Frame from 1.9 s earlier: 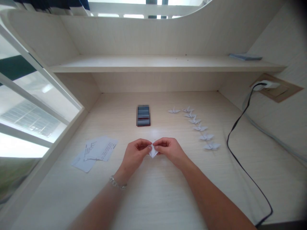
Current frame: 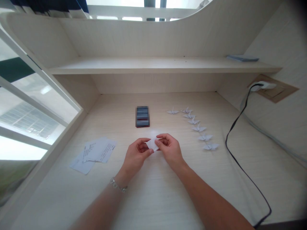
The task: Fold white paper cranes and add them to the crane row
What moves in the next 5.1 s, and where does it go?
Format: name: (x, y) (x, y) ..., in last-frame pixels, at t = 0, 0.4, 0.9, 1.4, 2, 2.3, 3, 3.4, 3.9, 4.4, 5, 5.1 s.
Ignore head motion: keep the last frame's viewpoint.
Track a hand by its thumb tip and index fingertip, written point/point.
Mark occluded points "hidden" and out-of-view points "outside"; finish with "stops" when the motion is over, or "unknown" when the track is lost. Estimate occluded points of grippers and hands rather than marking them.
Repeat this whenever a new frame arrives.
white folded origami paper: (153, 144) (153, 146) (152, 144) (151, 142) (152, 144) (152, 144) (152, 145) (152, 142) (151, 142) (149, 146) (149, 149) (149, 150)
left hand: (155, 150)/(151, 141) (150, 147)/(149, 139) (151, 145)/(149, 140) (150, 143)/(150, 142) (150, 145)/(150, 141) (150, 146)/(149, 140) (148, 144)/(149, 141) (148, 144)/(147, 138) (149, 145)/(150, 142) (150, 148)/(149, 139) stops
right hand: (156, 141)/(157, 138) (153, 146)/(153, 148) (155, 142)/(154, 143) (153, 145)/(151, 143) (154, 146)/(151, 143) (154, 145)/(150, 142) (157, 146)/(150, 143) (159, 140)/(156, 136) (158, 140)/(156, 137) (155, 144)/(153, 141) stops

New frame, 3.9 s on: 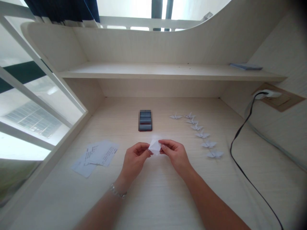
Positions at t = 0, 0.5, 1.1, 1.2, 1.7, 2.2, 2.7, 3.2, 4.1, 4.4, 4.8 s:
white folded origami paper: (154, 147) (152, 151) (152, 154) (152, 155) (151, 153) (153, 156) (153, 155) (151, 149) (153, 155) stops
right hand: (161, 145)/(159, 142) (158, 149)/(156, 146) (158, 150)/(154, 148) (158, 150)/(154, 148) (157, 151)/(154, 149) (157, 150)/(155, 151) (157, 149)/(155, 151) (153, 155)/(151, 149) (158, 150)/(153, 148) (156, 153)/(154, 150) (156, 151)/(154, 150)

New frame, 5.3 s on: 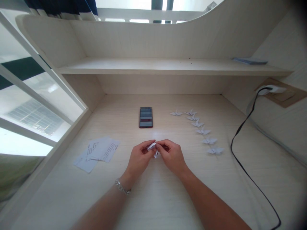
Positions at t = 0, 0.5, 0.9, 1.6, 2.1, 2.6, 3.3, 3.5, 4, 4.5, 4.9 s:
white folded origami paper: (154, 149) (152, 150) (153, 151) (155, 157) (152, 148) (150, 148) (147, 145) (148, 145) (151, 148) (153, 149) (154, 149)
left hand: (156, 149)/(156, 141) (154, 149)/(155, 142) (153, 151)/(156, 143) (159, 151)/(159, 157) (153, 147)/(153, 141) (150, 150)/(152, 140) (147, 146)/(147, 137) (147, 148)/(149, 138) (149, 150)/(151, 140) (154, 150)/(155, 141) (154, 150)/(156, 144)
right hand: (158, 145)/(155, 145) (157, 147)/(154, 145) (158, 148)/(155, 146) (157, 147)/(155, 149) (154, 147)/(158, 147) (153, 149)/(156, 147) (152, 151)/(154, 149) (151, 150)/(152, 154) (155, 146)/(156, 149) (159, 148)/(156, 144) (158, 147)/(156, 144)

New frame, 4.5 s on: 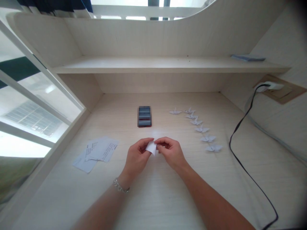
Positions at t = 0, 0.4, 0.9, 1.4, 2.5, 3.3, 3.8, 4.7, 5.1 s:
white folded origami paper: (152, 148) (153, 148) (154, 149) (155, 145) (155, 147) (154, 147) (155, 152) (158, 155) (157, 155)
left hand: (153, 149)/(154, 140) (153, 149)/(155, 143) (154, 145)/(155, 144) (150, 142)/(154, 141) (153, 145)/(154, 144) (154, 145)/(154, 145) (157, 148)/(157, 150) (159, 153)/(158, 156) (159, 150)/(158, 153)
right hand: (158, 146)/(155, 143) (157, 146)/(155, 142) (156, 144)/(154, 145) (157, 142)/(156, 143) (157, 143)/(153, 143) (155, 143)/(151, 144) (156, 146)/(153, 146) (161, 139)/(157, 140) (156, 145)/(155, 145)

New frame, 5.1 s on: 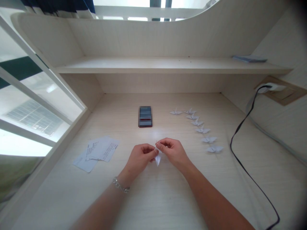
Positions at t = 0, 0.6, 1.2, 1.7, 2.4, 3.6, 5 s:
white folded origami paper: (158, 155) (156, 149) (156, 144) stops
left hand: (159, 151)/(158, 154) (155, 147)/(154, 144) (159, 150)/(156, 144) (159, 149)/(159, 148) (155, 146)/(155, 145) stops
right hand: (157, 145)/(156, 145) (156, 147)/(155, 147) (157, 142)/(156, 142) (160, 140)/(159, 140) (158, 142)/(157, 142) (158, 143)/(155, 140) (158, 141)/(157, 138)

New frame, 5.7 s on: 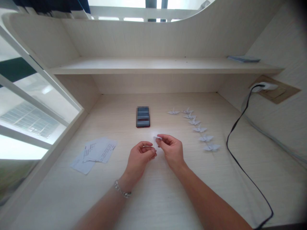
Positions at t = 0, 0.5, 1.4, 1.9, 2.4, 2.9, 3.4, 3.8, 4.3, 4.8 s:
white folded origami paper: (157, 142) (157, 143) (155, 146) (153, 150) (153, 150) (152, 148) (155, 147) (153, 150) (152, 148) (153, 147)
left hand: (157, 150)/(153, 146) (158, 150)/(159, 152) (158, 153)/(157, 150) (151, 148)/(151, 147) (149, 148)/(151, 146) (153, 147)/(151, 144) (155, 150)/(156, 151) (152, 148)/(154, 148) (150, 147)/(152, 149) (151, 148)/(150, 149)
right hand: (158, 139)/(158, 136) (157, 140)/(157, 138) (155, 143)/(156, 141) (154, 149)/(152, 146) (154, 148)/(153, 144) (154, 145)/(157, 143) (154, 146)/(153, 145) stops

